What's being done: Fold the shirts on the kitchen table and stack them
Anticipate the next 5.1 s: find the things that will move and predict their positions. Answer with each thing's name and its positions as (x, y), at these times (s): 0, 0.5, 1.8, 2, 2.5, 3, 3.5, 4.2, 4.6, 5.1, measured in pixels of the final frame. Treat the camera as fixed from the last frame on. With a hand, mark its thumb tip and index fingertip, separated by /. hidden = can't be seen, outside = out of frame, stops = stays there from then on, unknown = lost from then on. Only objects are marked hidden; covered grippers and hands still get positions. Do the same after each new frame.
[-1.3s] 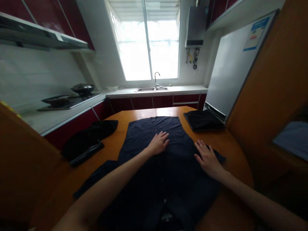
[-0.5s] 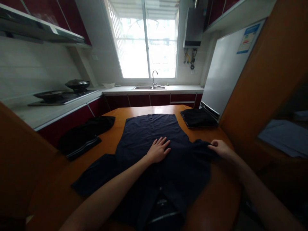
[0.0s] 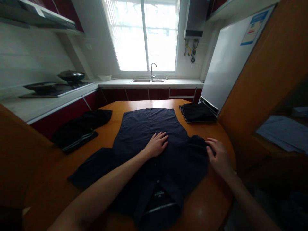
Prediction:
left hand: (168, 143)/(168, 136) (168, 143)/(169, 136) (163, 182)/(165, 161) (154, 169)/(158, 155) (159, 186)/(164, 165) (161, 192)/(167, 168) (142, 229)/(150, 217) outside (147, 202)/(158, 186) outside/(158, 194)
right hand: (207, 147)/(204, 142) (185, 170)/(182, 155) (182, 182)/(178, 167) (182, 181)/(178, 166) (183, 181)/(179, 166) (184, 183)/(177, 168) (183, 209)/(176, 211) (193, 229)/(183, 230) (176, 188)/(164, 176) (171, 215)/(165, 186)

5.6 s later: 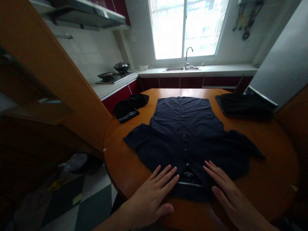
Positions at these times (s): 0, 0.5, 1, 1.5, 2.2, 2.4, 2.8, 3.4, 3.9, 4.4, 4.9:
left hand: (174, 212)/(181, 178) (165, 136)/(163, 127) (169, 120)/(163, 114) (168, 120)/(162, 115) (169, 106)/(163, 104) (169, 103)/(163, 101) (174, 100)/(171, 98) (208, 111)/(207, 106) (213, 105)/(214, 100) (217, 138)/(221, 128) (222, 151)/(228, 141)
right hand: (212, 187)/(203, 168) (195, 166)/(192, 150) (192, 139)/(192, 128) (189, 143)/(189, 133) (189, 144)/(189, 134) (189, 144)/(189, 134) (189, 146)/(187, 135) (188, 146)/(188, 133) (188, 144)/(188, 133) (245, 130)/(243, 128) (255, 146)/(255, 149)

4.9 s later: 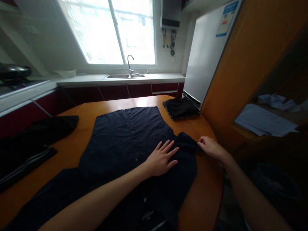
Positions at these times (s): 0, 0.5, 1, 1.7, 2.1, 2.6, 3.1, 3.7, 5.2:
left hand: (178, 162)/(180, 148) (177, 161)/(179, 148) (160, 133)/(163, 134) (164, 143)/(166, 131) (162, 144)/(165, 135) (177, 135)/(173, 135) (177, 137)/(183, 132) (174, 141)/(175, 131) (168, 137)/(169, 129)
right hand: (198, 143)/(198, 145) (199, 146)/(199, 148) (161, 163)/(157, 161) (188, 168)/(185, 162) (191, 168)/(187, 173) (192, 169)/(190, 175) (187, 166)/(183, 155) (180, 163)/(182, 147) (168, 152)/(169, 139)

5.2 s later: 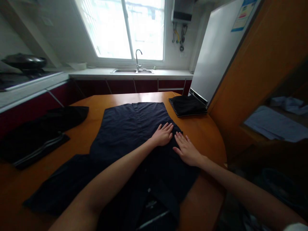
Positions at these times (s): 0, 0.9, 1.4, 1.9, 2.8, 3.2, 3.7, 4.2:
left hand: (172, 134)/(174, 126) (184, 146)/(189, 137) (182, 140)/(185, 132) (182, 140)/(182, 131) (172, 129)/(171, 122) (171, 130)/(169, 124) (178, 139)/(179, 130) (172, 121)/(170, 113)
right hand: (173, 148)/(174, 136) (188, 167)/(185, 150) (185, 173)/(183, 154) (185, 173)/(182, 155) (174, 139)/(175, 130) (175, 138)/(174, 130) (186, 129)/(185, 122) (179, 135)/(178, 128)

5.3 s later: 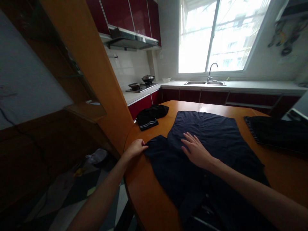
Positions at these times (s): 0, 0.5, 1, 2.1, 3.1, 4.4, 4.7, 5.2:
left hand: (147, 147)/(144, 146) (155, 135)/(153, 134) (172, 130)/(174, 128) (173, 143)/(177, 135) (180, 147)/(182, 138) (185, 152)/(183, 139) (184, 150)/(183, 138) (185, 153)/(183, 140)
right hand: (183, 147)/(180, 141) (173, 154)/(170, 146) (182, 145)/(181, 140) (178, 151)/(175, 141) (193, 133)/(195, 122) (233, 161)/(237, 152) (236, 157)/(239, 147) (231, 160)/(233, 151)

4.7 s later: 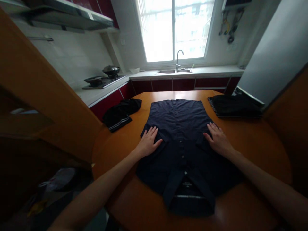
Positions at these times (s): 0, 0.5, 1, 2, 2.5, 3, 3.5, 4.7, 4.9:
left hand: (163, 141)/(160, 129) (164, 143)/(160, 131) (163, 141)/(159, 130) (161, 137)/(157, 127) (163, 142)/(158, 130) (170, 151)/(172, 137) (161, 139)/(158, 130) (169, 153)/(174, 140) (169, 154)/(174, 141)
right hand: (205, 134)/(207, 125) (202, 137)/(203, 129) (203, 136)/(205, 128) (203, 134)/(203, 126) (202, 136)/(206, 127) (198, 142)/(200, 130) (203, 136)/(206, 126) (199, 142)/(196, 131) (199, 143)/(196, 131)

